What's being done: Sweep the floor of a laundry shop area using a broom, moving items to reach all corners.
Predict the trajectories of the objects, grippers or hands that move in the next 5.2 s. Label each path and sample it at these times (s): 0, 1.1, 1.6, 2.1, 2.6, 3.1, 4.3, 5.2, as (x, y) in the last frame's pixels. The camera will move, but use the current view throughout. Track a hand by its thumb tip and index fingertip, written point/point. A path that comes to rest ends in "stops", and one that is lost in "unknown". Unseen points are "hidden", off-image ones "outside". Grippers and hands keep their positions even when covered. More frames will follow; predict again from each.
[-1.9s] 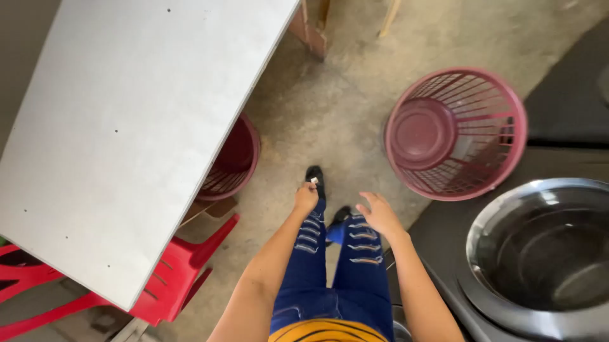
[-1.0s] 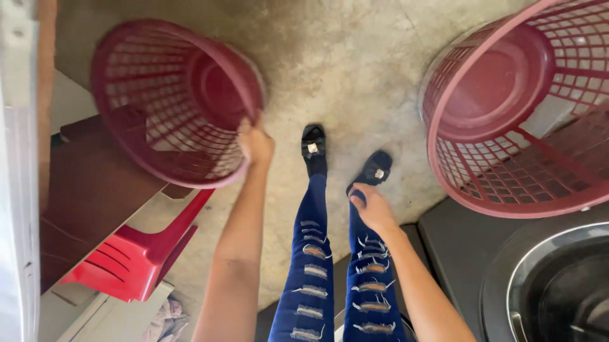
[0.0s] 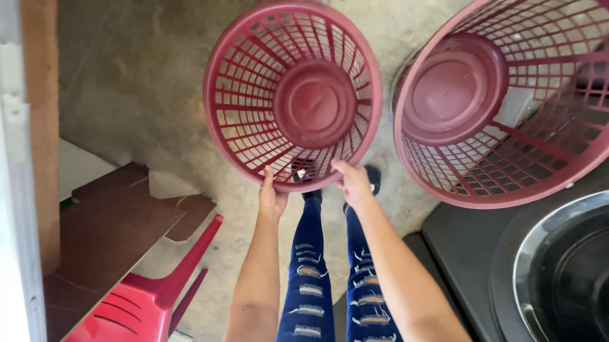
smaller maroon laundry basket: (295, 97) (585, 167) (582, 159) (579, 152) outside stops
larger maroon laundry basket: (500, 105) (500, 105) (500, 105) (489, 131) outside stops
left hand: (267, 166)/(269, 167) (434, 216)/(429, 205) (392, 229)/(392, 213) (488, 98)/(495, 90) (436, 22)/(446, 22) outside unknown
right hand: (331, 163)/(337, 159) (531, 267)/(518, 262) (504, 262)/(497, 248) outside outside outside unknown

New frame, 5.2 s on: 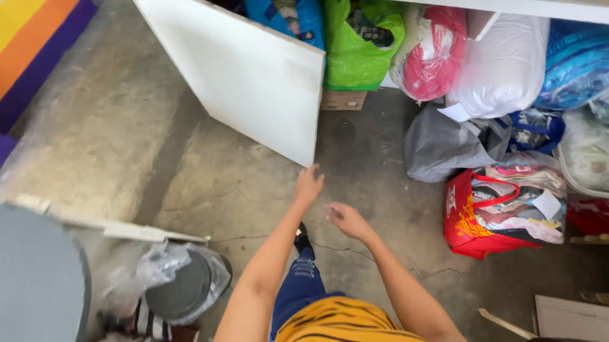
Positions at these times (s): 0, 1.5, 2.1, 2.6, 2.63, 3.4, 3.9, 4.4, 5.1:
white wooden swing door: (245, 78) (175, 83) (162, 85) (148, 55) (149, 61) (164, 93) (164, 93) (164, 93) hidden
straw broom with teal handle: hidden (226, 95) (226, 95) (226, 95) (226, 95) (180, 54) (224, 105) (188, 167) outside
left hand: (322, 176)/(317, 167) (221, 109)/(217, 113) (178, 51)/(163, 39) outside outside (164, 35)/(166, 37) (198, 102)/(199, 104) (224, 192)/(229, 197) outside
right hand: (328, 217)/(328, 209) (236, 135)/(222, 119) (213, 93)/(211, 88) (178, 37)/(179, 39) (175, 32)/(176, 36) (177, 45)/(178, 41) (254, 119)/(245, 121) (200, 168)/(203, 168) outside

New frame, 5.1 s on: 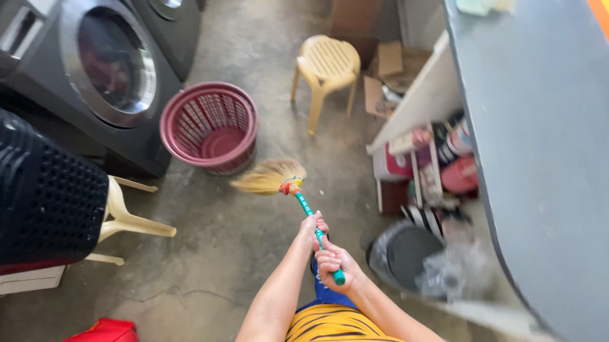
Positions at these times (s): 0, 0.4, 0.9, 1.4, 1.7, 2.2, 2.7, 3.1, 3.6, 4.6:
straw broom with teal handle: (298, 196) (272, 94) (248, 21) outside outside outside outside outside outside outside
left hand: (317, 210)/(317, 216) (296, 127)/(296, 134) (271, 54)/(270, 57) (260, 17)/(258, 17) outside outside outside outside outside outside
right hand: (325, 238)/(320, 243) (308, 146)/(303, 148) (271, 42)/(270, 41) outside outside outside outside outside outside outside

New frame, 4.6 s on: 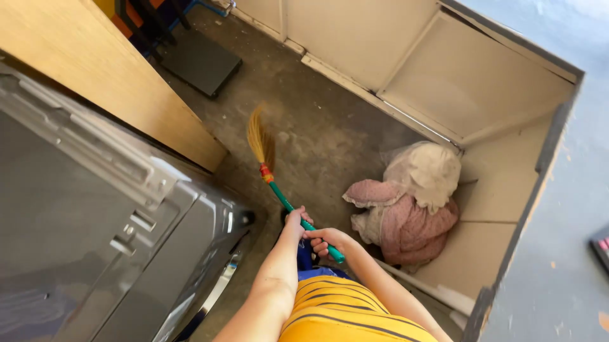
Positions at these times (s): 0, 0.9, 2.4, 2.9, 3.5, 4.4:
straw broom with teal handle: (271, 183) (226, 59) (180, 59) (124, 13) (220, 70) (291, 146)
left hand: (302, 205)/(300, 212) (260, 79)/(265, 92) (220, 67)/(224, 70) (218, 75)/(221, 79) (269, 91)/(273, 96) (362, 144)/(365, 148)
right hand: (307, 232)/(308, 236) (266, 68)/(265, 73) (213, 43)/(217, 46) outside/(168, 2) (239, 26)/(240, 33) (287, 77)/(283, 82)

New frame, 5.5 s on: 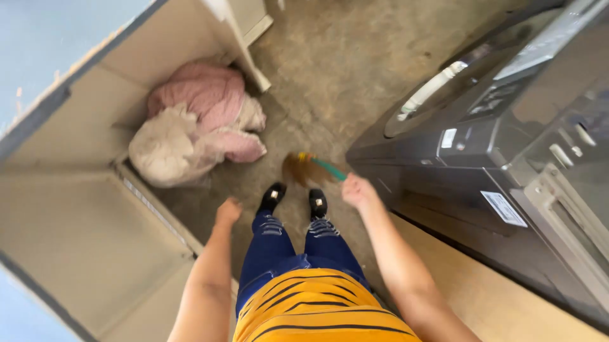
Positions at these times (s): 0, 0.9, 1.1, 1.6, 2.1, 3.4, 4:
straw broom with teal handle: (315, 161) (203, 324) (236, 299) (264, 248) (270, 336) (254, 226) (309, 121)
left hand: (241, 204)/(236, 203) (250, 301)/(242, 299) (286, 312)/(285, 311) (267, 305)/(259, 304) (275, 328)/(268, 327) (286, 241)/(283, 239) (298, 190)/(296, 187)
right hand: (348, 172)/(356, 178) (262, 310)/(260, 313) (274, 279)/(277, 280) (298, 275)/(297, 274) (293, 313)/(295, 313) (299, 222)/(303, 221) (339, 165)/(338, 166)

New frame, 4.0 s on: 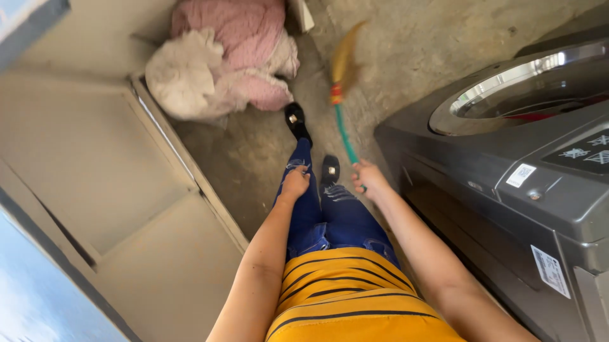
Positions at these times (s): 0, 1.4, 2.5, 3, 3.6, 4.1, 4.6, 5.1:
straw broom with teal handle: (338, 106) outside outside (354, 2) outside outside outside outside
left hand: (308, 175)/(306, 170) (277, 85)/(275, 83) (346, 49)/(342, 50) (352, 40)/(346, 41) (331, 60)/(326, 59) (350, 47)/(346, 47) (357, 34)/(355, 33) (342, 49)/(338, 49)
right hand: (357, 163)/(355, 162) (347, 60)/(349, 60) (383, 33)/(381, 36) (381, 36)/(380, 39) (379, 43)/(378, 46) (402, 39)/(399, 41) (424, 34)/(423, 36) (379, 39)/(377, 40)

